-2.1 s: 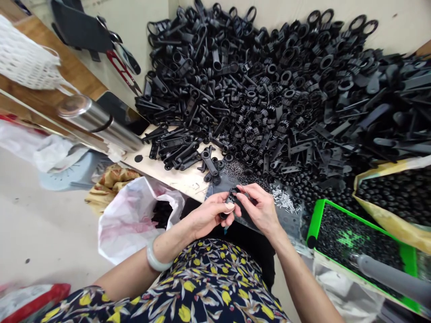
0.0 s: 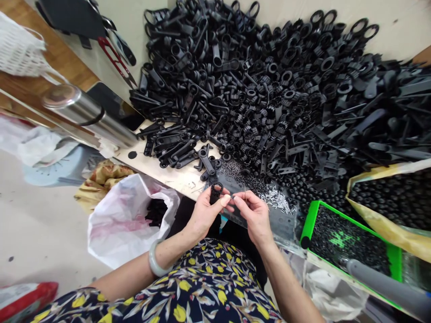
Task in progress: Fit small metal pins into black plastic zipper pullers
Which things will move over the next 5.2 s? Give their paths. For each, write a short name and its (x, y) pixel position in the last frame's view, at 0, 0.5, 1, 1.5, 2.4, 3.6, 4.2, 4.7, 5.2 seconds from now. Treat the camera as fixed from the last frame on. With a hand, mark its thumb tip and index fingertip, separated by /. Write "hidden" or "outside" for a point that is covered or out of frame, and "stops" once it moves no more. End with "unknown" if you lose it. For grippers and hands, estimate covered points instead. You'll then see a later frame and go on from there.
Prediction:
black plastic zipper puller: (216, 194) (215, 195) (215, 193) (216, 194) (218, 195) (225, 198) (229, 208) (228, 206) (228, 204)
left hand: (232, 196)/(226, 193) (231, 196)/(227, 194) (231, 196)/(226, 191) (230, 196)/(227, 188) (229, 201)/(227, 183) (238, 209)/(234, 188) (239, 220)/(236, 205) (237, 217)/(235, 205) (237, 210)/(235, 205)
right hand: (236, 198)/(234, 200) (234, 199)/(232, 200) (235, 204)/(230, 199) (234, 203)/(231, 202) (236, 203)/(232, 204) (241, 203)/(239, 204) (241, 208)/(235, 206) (240, 213)/(232, 209) (239, 211)/(234, 211)

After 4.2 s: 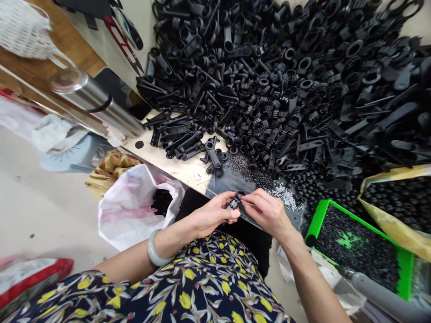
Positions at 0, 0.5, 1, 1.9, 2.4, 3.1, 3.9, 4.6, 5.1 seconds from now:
black plastic zipper puller: (235, 202) (234, 200) (234, 198) (234, 193) (234, 193) (218, 188) hidden hidden hidden
black plastic zipper puller: hidden hidden hidden hidden hidden hidden (226, 189) (219, 183) (223, 185)
thin metal needle tool: hidden hidden hidden (242, 199) (241, 198) (248, 206) (241, 188) (237, 176) (240, 186)
left hand: (245, 214)/(242, 199) (243, 212)/(241, 200) (243, 204)/(240, 199) (240, 197)/(239, 191) (239, 197)/(239, 191) (222, 189)/(222, 183) (222, 180)/(225, 179) (231, 189)/(226, 182) (234, 194)/(230, 185)
right hand: (247, 203)/(241, 201) (245, 208)/(238, 203) (244, 206)/(239, 205) (252, 209)/(244, 199) (251, 206)/(244, 197) (260, 215)/(248, 201) (235, 193)/(230, 196) (240, 180)/(239, 178) (243, 189)/(240, 186)

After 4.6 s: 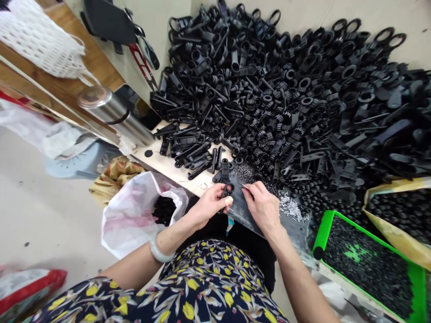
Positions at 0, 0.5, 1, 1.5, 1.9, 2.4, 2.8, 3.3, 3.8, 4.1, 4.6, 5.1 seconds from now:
black plastic zipper puller: (226, 192) (230, 195) (236, 199) (235, 203) (236, 201) (236, 200) (234, 198) (227, 195) (226, 196) (230, 196) (233, 198) (235, 201)
thin metal needle tool: (242, 186) (245, 196) hidden hidden hidden hidden hidden hidden hidden (244, 204) (246, 208) hidden
left hand: (238, 199)/(233, 192) (241, 204)/(236, 195) (246, 208)/(241, 201) (248, 211)/(243, 206) (247, 210)/(243, 206) (247, 209)/(242, 206) (248, 206)/(238, 199) (243, 199)/(232, 193) (242, 201)/(233, 194) (247, 203)/(237, 193) (249, 206)/(239, 197) (249, 209)/(241, 200)
right hand: (246, 189)/(244, 188) (248, 198)/(246, 195) (248, 203)/(244, 200) (243, 204)/(240, 203) (242, 205)/(241, 202) (243, 204)/(241, 202) (250, 208)/(247, 206) (256, 191)/(251, 191) (253, 194)/(250, 194) (248, 203)/(247, 203) (247, 209)/(245, 207) (249, 211)/(247, 213)

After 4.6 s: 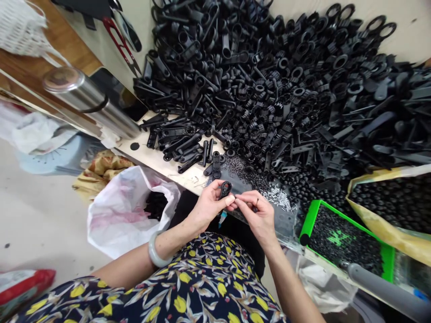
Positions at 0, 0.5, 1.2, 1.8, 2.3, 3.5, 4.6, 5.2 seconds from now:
black plastic zipper puller: (224, 190) (226, 193) (228, 195) (226, 194) (226, 194) (239, 195) (234, 191) (232, 190)
left hand: (239, 197)/(230, 189) (240, 200)/(232, 192) (240, 203)/(234, 193) (239, 201)/(232, 193) (240, 200)/(232, 192) (246, 202)/(242, 196) (243, 196)/(242, 192) (238, 194)/(238, 189)
right hand: (238, 201)/(236, 199) (240, 203)/(238, 204) (240, 204)/(238, 206) (241, 207)/(235, 205) (241, 205)/(235, 204) (248, 200)/(241, 195) (246, 201)/(239, 195) (253, 206)/(241, 194)

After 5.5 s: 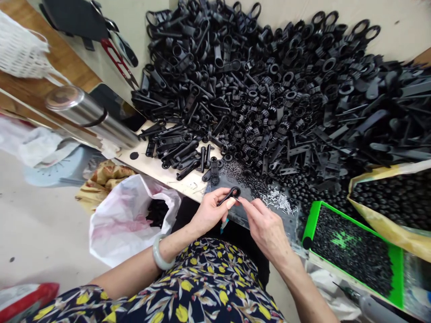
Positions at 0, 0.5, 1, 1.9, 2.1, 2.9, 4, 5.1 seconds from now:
black plastic zipper puller: (230, 195) (229, 197) (232, 201) (228, 192) (227, 192) (228, 193) (228, 193) (221, 194)
thin metal needle tool: (237, 200) hidden hidden hidden hidden hidden (245, 209) hidden
left hand: (236, 200)/(236, 194) (236, 201)/(236, 197) (236, 206)/(238, 198) (233, 196)/(233, 191) (233, 197)/(233, 191) (234, 197)/(234, 191) (234, 195)/(234, 192) (224, 194)/(227, 190)
right hand: (249, 210)/(239, 199) (252, 213)/(239, 200) (247, 217)/(239, 208) (246, 211)/(236, 198) (247, 210)/(236, 197) (249, 212)/(238, 197) (261, 224)/(249, 207) (249, 212)/(241, 202)

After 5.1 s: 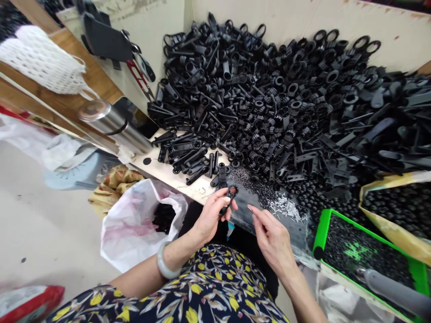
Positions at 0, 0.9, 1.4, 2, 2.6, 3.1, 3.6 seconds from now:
black plastic zipper puller: hidden (232, 178) (241, 213) (228, 198) (218, 194) (219, 186) (221, 189)
thin metal needle tool: hidden hidden (248, 218) (244, 206) (245, 197) (246, 190) (247, 184)
left hand: (232, 199)/(235, 196) (215, 186)/(225, 178) (244, 216)/(242, 221) (226, 195)/(233, 201) (222, 200)/(221, 190) (225, 194)/(225, 185) (228, 196)/(228, 187)
right hand: (257, 218)/(248, 208) (239, 190)/(239, 192) (252, 213)/(249, 209) (236, 209)/(231, 202) (217, 226)/(217, 202) (252, 198)/(249, 194) (248, 188)/(249, 190)

